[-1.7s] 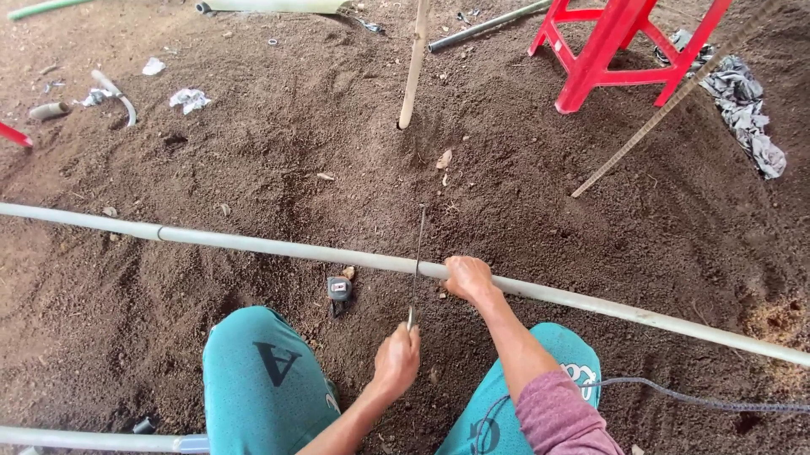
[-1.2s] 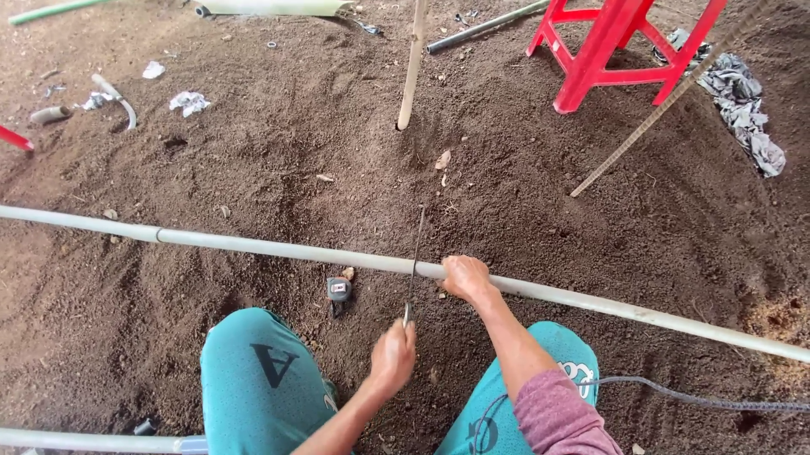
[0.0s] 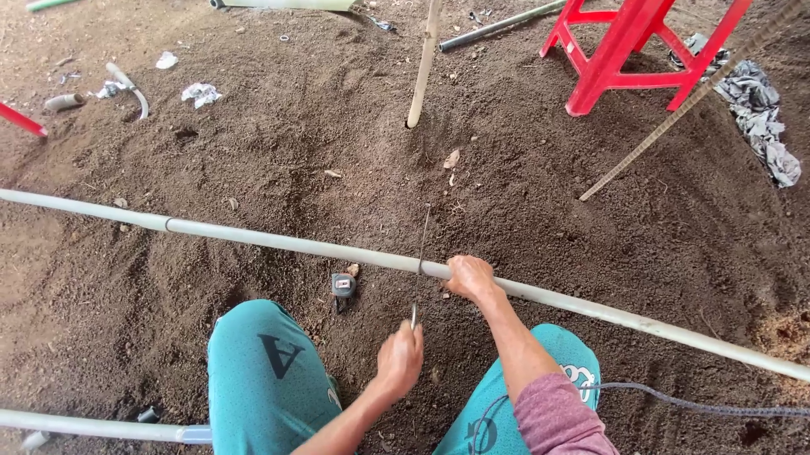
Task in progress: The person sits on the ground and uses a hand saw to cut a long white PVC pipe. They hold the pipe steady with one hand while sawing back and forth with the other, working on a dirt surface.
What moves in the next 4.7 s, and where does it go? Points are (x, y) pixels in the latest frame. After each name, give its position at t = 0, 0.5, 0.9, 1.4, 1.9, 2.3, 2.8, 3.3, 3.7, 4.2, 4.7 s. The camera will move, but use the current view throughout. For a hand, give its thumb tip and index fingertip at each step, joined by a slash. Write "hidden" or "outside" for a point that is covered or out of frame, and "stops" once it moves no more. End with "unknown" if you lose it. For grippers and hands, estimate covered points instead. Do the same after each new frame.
hand saw: (420, 269) (419, 272) (419, 262) (418, 266) (419, 267) (419, 251) (420, 259) (419, 266) (419, 254) (418, 259) (418, 269)
left hand: (417, 328)/(415, 344) (416, 334)/(416, 347) (417, 315)/(416, 332) (413, 319)/(420, 335) (410, 321)/(415, 334) (412, 303)/(417, 318) (415, 313)/(414, 330) (416, 321)/(415, 336) (411, 310)/(418, 323) (416, 316)/(420, 330) (416, 327)/(415, 339)

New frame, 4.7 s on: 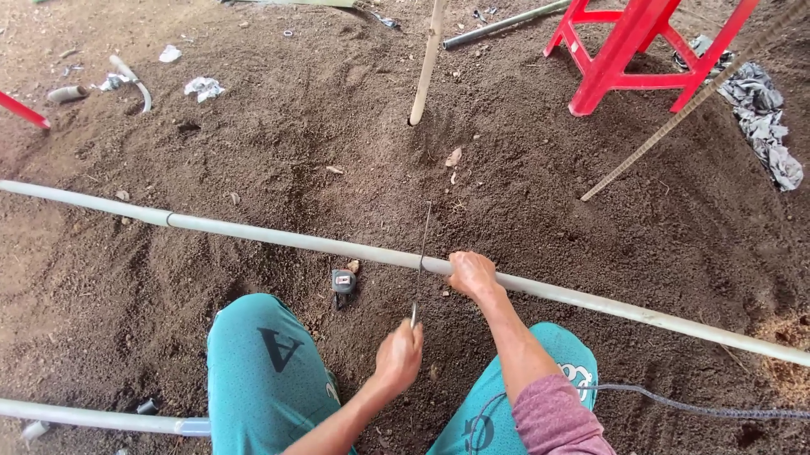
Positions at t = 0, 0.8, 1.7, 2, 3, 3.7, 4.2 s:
hand saw: (420, 269) (422, 241) (420, 253) (416, 281) (419, 275) (419, 247) (417, 252)
left hand: (417, 327)/(416, 340) (417, 296)/(415, 313) (412, 304)/(417, 320) (410, 341)/(412, 355) (415, 337)/(414, 355) (409, 306)/(415, 322) (413, 307)/(413, 325)

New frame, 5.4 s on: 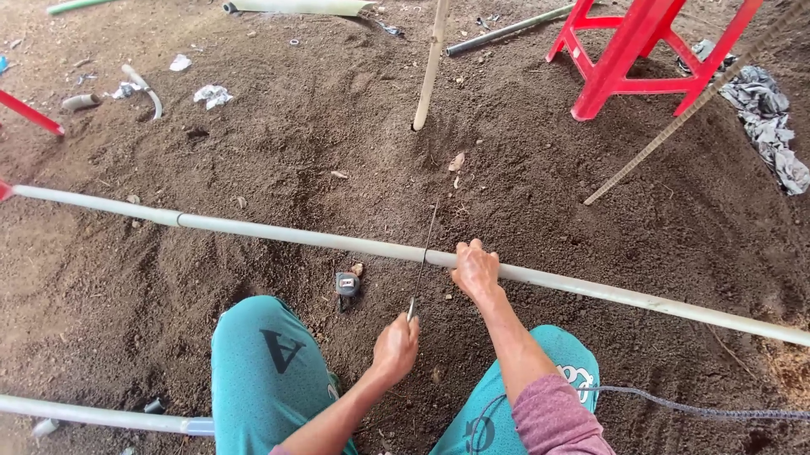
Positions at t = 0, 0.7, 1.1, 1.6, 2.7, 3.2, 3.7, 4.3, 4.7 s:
hand saw: (423, 263) (429, 244) (422, 250) (417, 242) (418, 246) (418, 244) (418, 244) (421, 268) (419, 253)
left hand: (414, 318)/(413, 335) (416, 304)/(417, 320) (415, 308)/(423, 322) (412, 302)/(414, 316) (409, 297)/(410, 315) (410, 295)/(410, 313) (411, 293)/(417, 308) (419, 324)/(424, 341) (416, 308)/(423, 323)
right hand: (461, 263)/(464, 254) (477, 252)/(474, 241) (464, 257)/(466, 248) (458, 263)/(456, 256) (461, 258)/(461, 260) (460, 261)/(461, 261) (463, 265)/(458, 260) stops

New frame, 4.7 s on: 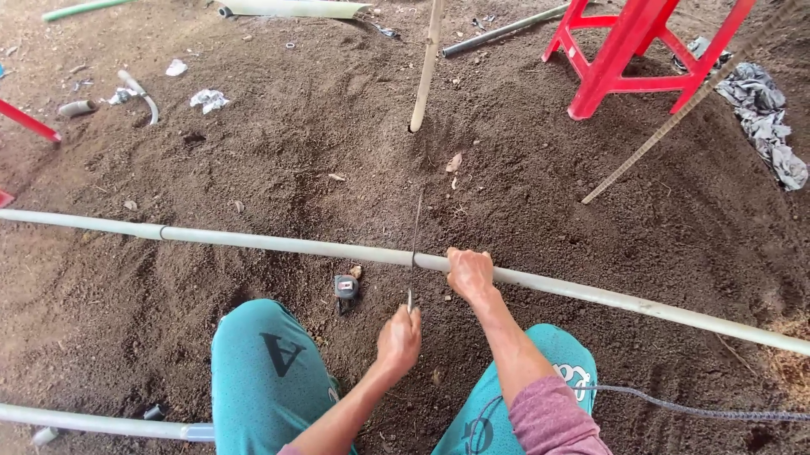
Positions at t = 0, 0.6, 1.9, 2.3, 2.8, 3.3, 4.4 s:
hand saw: (414, 253) (415, 271) (408, 261) (401, 258) (398, 251) (400, 247) (399, 263)
left hand: (411, 308)/(418, 323) (411, 329)/(413, 343) (398, 319)/(400, 341) (393, 316)/(398, 335) (387, 309)/(391, 328) (394, 298)/(399, 319) (396, 321)/(400, 342)
right hand: (461, 266)/(454, 262) (462, 261)/(459, 263) (453, 256)/(453, 265) (444, 262)/(445, 258) (443, 259)/(444, 256) (441, 269)/(441, 265) (441, 271)/(442, 269)

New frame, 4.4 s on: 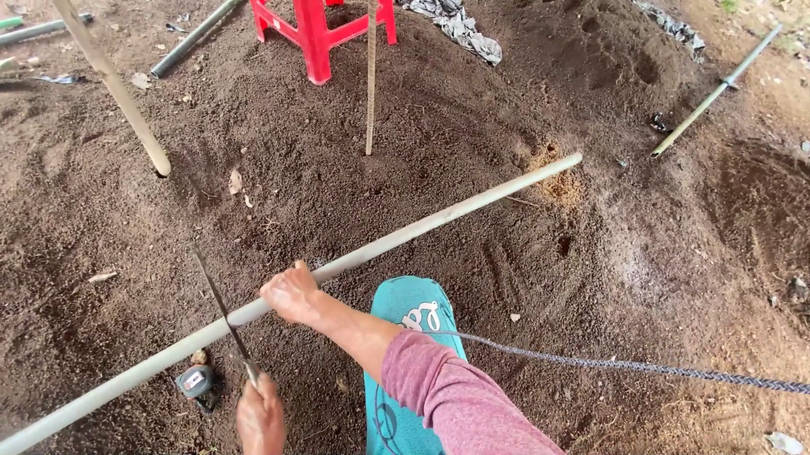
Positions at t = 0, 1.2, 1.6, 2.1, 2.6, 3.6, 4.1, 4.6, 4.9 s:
long white PVC pipe: (205, 335) (198, 346) (197, 347) (195, 352) (209, 349) (226, 324) (228, 324) (215, 343) (214, 351)
hand saw: (227, 320) (210, 306) (210, 310) (207, 310) (229, 322) (230, 318) (235, 319) (227, 320) (222, 314)
left hand: (260, 377)/(279, 392) (235, 361)/(254, 376) (234, 368)/(256, 380) (233, 367)/(255, 380) (256, 370)/(266, 384) (265, 368)/(281, 380) (267, 369)/(280, 381) (255, 372)/(272, 384) (249, 367)/(266, 376)
right hand: (278, 297)/(278, 295) (275, 317)/(275, 314) (276, 311)/(279, 308) (278, 306)/(280, 304) (285, 311)/(285, 316) (305, 306)/(290, 293) (302, 304)/(293, 297) (291, 319)/(283, 308) (290, 323)/(279, 312)

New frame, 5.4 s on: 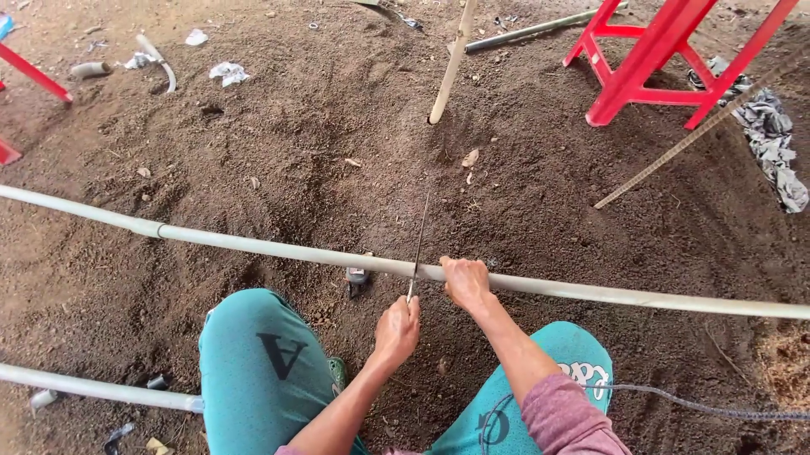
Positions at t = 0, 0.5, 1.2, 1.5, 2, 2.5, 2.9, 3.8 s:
right hand: (455, 275)/(448, 267) (457, 266)/(456, 266) (456, 262)/(459, 263) (460, 259)/(461, 262) (459, 264)/(455, 266) (458, 270)/(454, 267) (458, 277)/(452, 273) (456, 270)/(454, 264)

